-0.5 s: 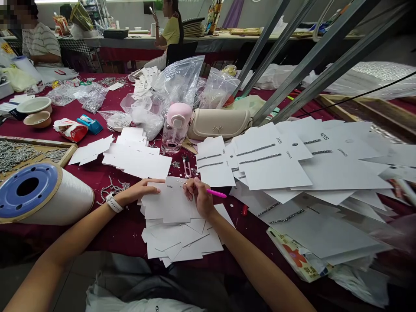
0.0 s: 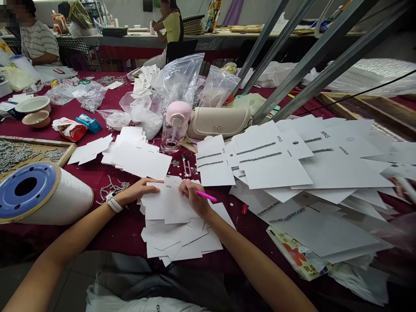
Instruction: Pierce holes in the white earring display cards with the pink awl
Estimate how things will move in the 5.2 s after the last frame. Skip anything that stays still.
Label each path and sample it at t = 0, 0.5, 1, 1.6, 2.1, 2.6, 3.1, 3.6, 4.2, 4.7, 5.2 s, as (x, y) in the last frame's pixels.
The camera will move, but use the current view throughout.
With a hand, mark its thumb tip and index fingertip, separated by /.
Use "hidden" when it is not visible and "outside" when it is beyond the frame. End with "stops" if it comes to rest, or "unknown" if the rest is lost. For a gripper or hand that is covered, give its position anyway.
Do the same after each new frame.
pink awl: (205, 196) (203, 195) (210, 193) (208, 189) (208, 189) (207, 194) (224, 193) (213, 186) (208, 190) (223, 187) (206, 190)
right hand: (187, 178)/(189, 195) (183, 179)/(189, 193) (189, 177)/(193, 193) (185, 185)/(193, 199) (186, 184)/(194, 198) (185, 187)/(192, 201) (197, 186)/(204, 199) (192, 183)/(200, 195) (187, 184)/(195, 197) (200, 180)/(205, 194) (183, 190)/(193, 202)

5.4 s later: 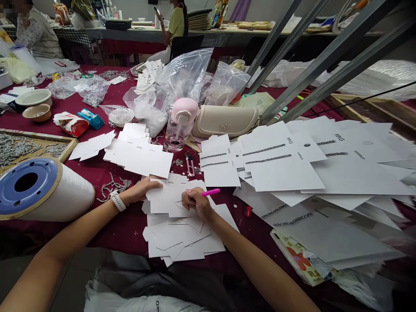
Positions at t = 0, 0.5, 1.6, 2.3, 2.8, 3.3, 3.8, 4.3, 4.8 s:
pink awl: (209, 192) (210, 192) (206, 198) (214, 192) (210, 191) (205, 200) (218, 192) (214, 181) (213, 183)
right hand: (186, 190)/(195, 204) (186, 189)/(195, 204) (182, 193)/(191, 207) (191, 188)/(200, 202) (187, 190)/(198, 202) (184, 193)/(193, 207) (193, 189)/(203, 203) (193, 186)/(206, 196) (192, 187)/(204, 198)

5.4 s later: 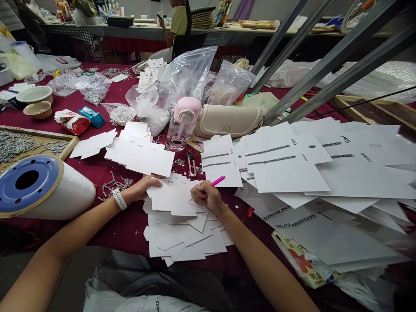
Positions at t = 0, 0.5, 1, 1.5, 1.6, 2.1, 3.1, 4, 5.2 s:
pink awl: (216, 181) (217, 183) (243, 179) (238, 179) (237, 178) (214, 182) (213, 193) (210, 198) (198, 213)
white earring display card: (179, 197) (179, 196) (185, 200) (189, 204) (189, 205) (195, 218) hidden hidden hidden
white earring display card: (151, 161) (151, 161) (151, 161) (151, 161) (151, 159) (166, 186) (173, 212) stops
left hand: (163, 185)/(161, 186) (164, 185)/(161, 186) (168, 192)/(170, 182) (159, 181)/(164, 167) (154, 177)/(161, 165) (170, 215)/(182, 209) (168, 191)/(168, 193) stops
right hand: (196, 186)/(208, 196) (195, 187)/(208, 198) (220, 171)/(226, 190) (216, 172)/(221, 190) (215, 171)/(220, 190) (191, 181)/(198, 179) (190, 183)/(193, 199) (187, 191)/(193, 206) (175, 202)/(184, 212)

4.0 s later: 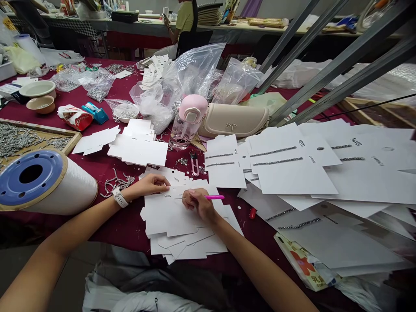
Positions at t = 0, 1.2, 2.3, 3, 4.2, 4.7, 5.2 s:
pink awl: (214, 198) (201, 212) (218, 191) (224, 198) (223, 197) (228, 198) (214, 199)
white earring display card: (175, 211) (174, 210) (175, 210) (174, 210) (174, 201) (180, 188) (178, 188)
left hand: (171, 189)/(169, 190) (171, 189)/(169, 191) (171, 188)/(169, 190) (171, 188)/(168, 189) (165, 172)/(171, 180) (170, 188)/(171, 182) (170, 185)/(170, 179)
right hand: (190, 190)/(196, 205) (178, 200)/(186, 211) (193, 187)/(203, 200) (199, 190)/(206, 204) (201, 185)/(203, 203) (208, 182)/(204, 198) (191, 187)/(195, 203)

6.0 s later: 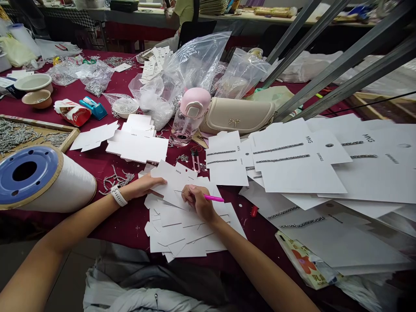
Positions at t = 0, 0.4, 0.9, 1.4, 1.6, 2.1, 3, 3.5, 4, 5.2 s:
pink awl: (213, 198) (213, 200) (224, 192) (216, 194) (216, 194) (222, 196) (220, 193) (222, 183) (221, 186) (213, 190)
white earring display card: (177, 185) (178, 186) (177, 186) (179, 186) (179, 186) (178, 186) (178, 186) (178, 186) (178, 186) (187, 198)
left hand: (170, 182)/(169, 177) (170, 182)/(170, 176) (170, 182)/(170, 174) (170, 182)/(170, 174) (169, 182)/(171, 173) (169, 183)/(169, 174) (170, 182)/(170, 175) (169, 183)/(170, 176) (170, 182)/(170, 176) (164, 198)/(181, 215)
right hand: (190, 185)/(194, 201) (189, 186)/(194, 202) (200, 183)/(204, 199) (192, 185)/(198, 199) (192, 184)/(198, 199) (197, 184)/(201, 199) (196, 186)/(206, 198) (198, 182)/(209, 195) (197, 183)/(209, 196) (194, 182)/(193, 184)

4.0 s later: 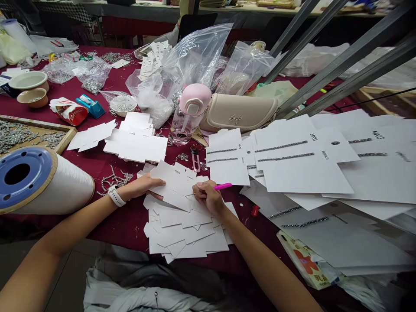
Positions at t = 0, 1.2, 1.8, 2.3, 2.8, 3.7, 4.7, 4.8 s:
pink awl: (222, 186) (213, 190) (211, 192) (217, 191) (209, 196) (211, 194) (213, 191) (214, 192)
white earring display card: (177, 186) (186, 198) stops
left hand: (169, 183)/(169, 176) (163, 198)/(181, 216) (165, 197)/(180, 213) stops
right hand: (197, 183)/(209, 196) (193, 182)/(193, 185) (193, 183)/(191, 187) (195, 182)/(193, 187) (190, 186)/(187, 192) (192, 183)/(188, 186) (196, 176)/(191, 189) (197, 176)/(192, 193)

